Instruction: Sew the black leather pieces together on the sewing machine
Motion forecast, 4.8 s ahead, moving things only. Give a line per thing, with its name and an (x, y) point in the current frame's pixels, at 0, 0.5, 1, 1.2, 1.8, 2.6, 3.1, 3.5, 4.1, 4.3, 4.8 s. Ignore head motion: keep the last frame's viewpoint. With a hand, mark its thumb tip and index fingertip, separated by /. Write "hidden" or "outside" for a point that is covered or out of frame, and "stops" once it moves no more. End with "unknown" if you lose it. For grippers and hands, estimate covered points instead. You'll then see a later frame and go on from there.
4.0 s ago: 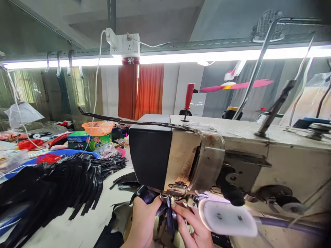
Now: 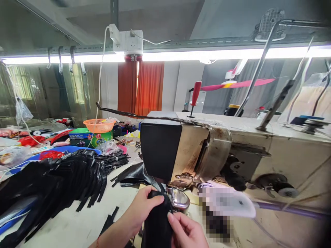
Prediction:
black leather shoe upper: (158, 222) (160, 214) (159, 215) (160, 213) (163, 215) (156, 217) (156, 217) (156, 211) (159, 210) stops
left hand: (165, 198)/(163, 197) (171, 203)/(175, 193) (172, 200)/(177, 190) (172, 199)/(176, 192) (166, 214)/(171, 208) (161, 216)/(168, 203) (160, 215)/(167, 202) (161, 214)/(166, 199) (165, 209)/(167, 194) (166, 208)/(167, 194) (170, 202)/(168, 191)

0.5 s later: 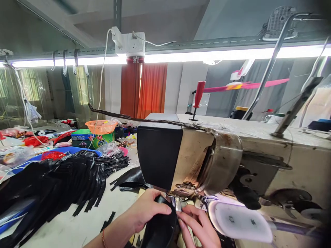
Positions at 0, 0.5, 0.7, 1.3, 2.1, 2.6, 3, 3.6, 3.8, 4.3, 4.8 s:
left hand: (171, 214)/(176, 202) (172, 210)/(178, 199) (172, 209)/(177, 201) (165, 226)/(172, 219) (160, 229)/(167, 214) (159, 227)/(167, 212) (159, 226)/(166, 209) (165, 220)/(166, 203) (166, 220)/(166, 203) (170, 213)/(169, 200) (170, 204)/(168, 195)

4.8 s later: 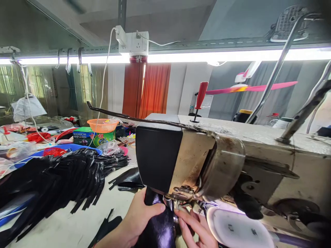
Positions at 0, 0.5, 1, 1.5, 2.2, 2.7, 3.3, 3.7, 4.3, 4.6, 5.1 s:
black leather shoe upper: (158, 226) (160, 228) (154, 223) (153, 224) (157, 231) (155, 221) (156, 220) (157, 220) (155, 225) (151, 226) (153, 228)
left hand: (168, 206)/(166, 196) (168, 196)/(162, 188) (173, 191)/(168, 174) (161, 174)/(161, 169) (162, 226)/(174, 230) (163, 220)/(172, 229) (169, 221)/(172, 225) (166, 219)/(168, 227) (166, 218)/(164, 224) (161, 217)/(166, 222) (166, 218)/(170, 220)
right hand: (181, 222)/(176, 211) (180, 222)/(175, 212) (180, 223)/(175, 212) (181, 222)/(174, 212) (168, 235)/(164, 232) (173, 232)/(168, 230) unknown

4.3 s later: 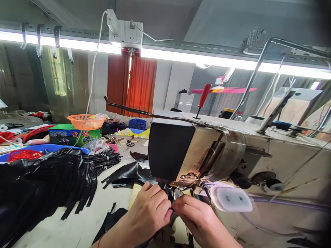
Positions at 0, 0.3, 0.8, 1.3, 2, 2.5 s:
black leather shoe upper: (160, 212) (157, 214) (160, 215) (162, 211) (162, 205) (165, 204)
left hand: (170, 204)/(168, 210) (165, 204)/(170, 207) (170, 205)/(174, 205) (169, 206)/(174, 207) (172, 209)/(174, 211) (172, 204)/(174, 202)
right hand: (177, 210)/(170, 213) (179, 208)/(172, 210) (179, 210)/(172, 209) (178, 212)/(172, 210) (181, 206)/(176, 199) (179, 205)/(175, 197)

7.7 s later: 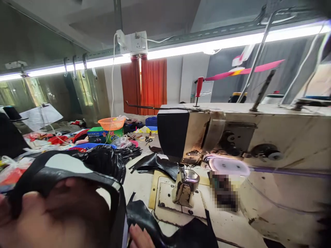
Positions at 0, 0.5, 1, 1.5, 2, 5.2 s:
black leather shoe upper: hidden (143, 189) (165, 210) (162, 210) (161, 211) (160, 212)

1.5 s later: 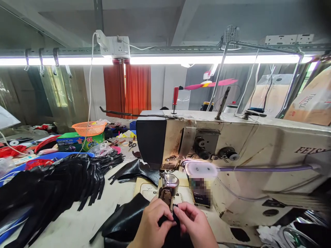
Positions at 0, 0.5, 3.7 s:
left hand: (172, 218)/(172, 221) (168, 214)/(171, 213) (163, 214)/(168, 215)
right hand: (173, 206)/(174, 213) (174, 216)/(174, 214) unknown

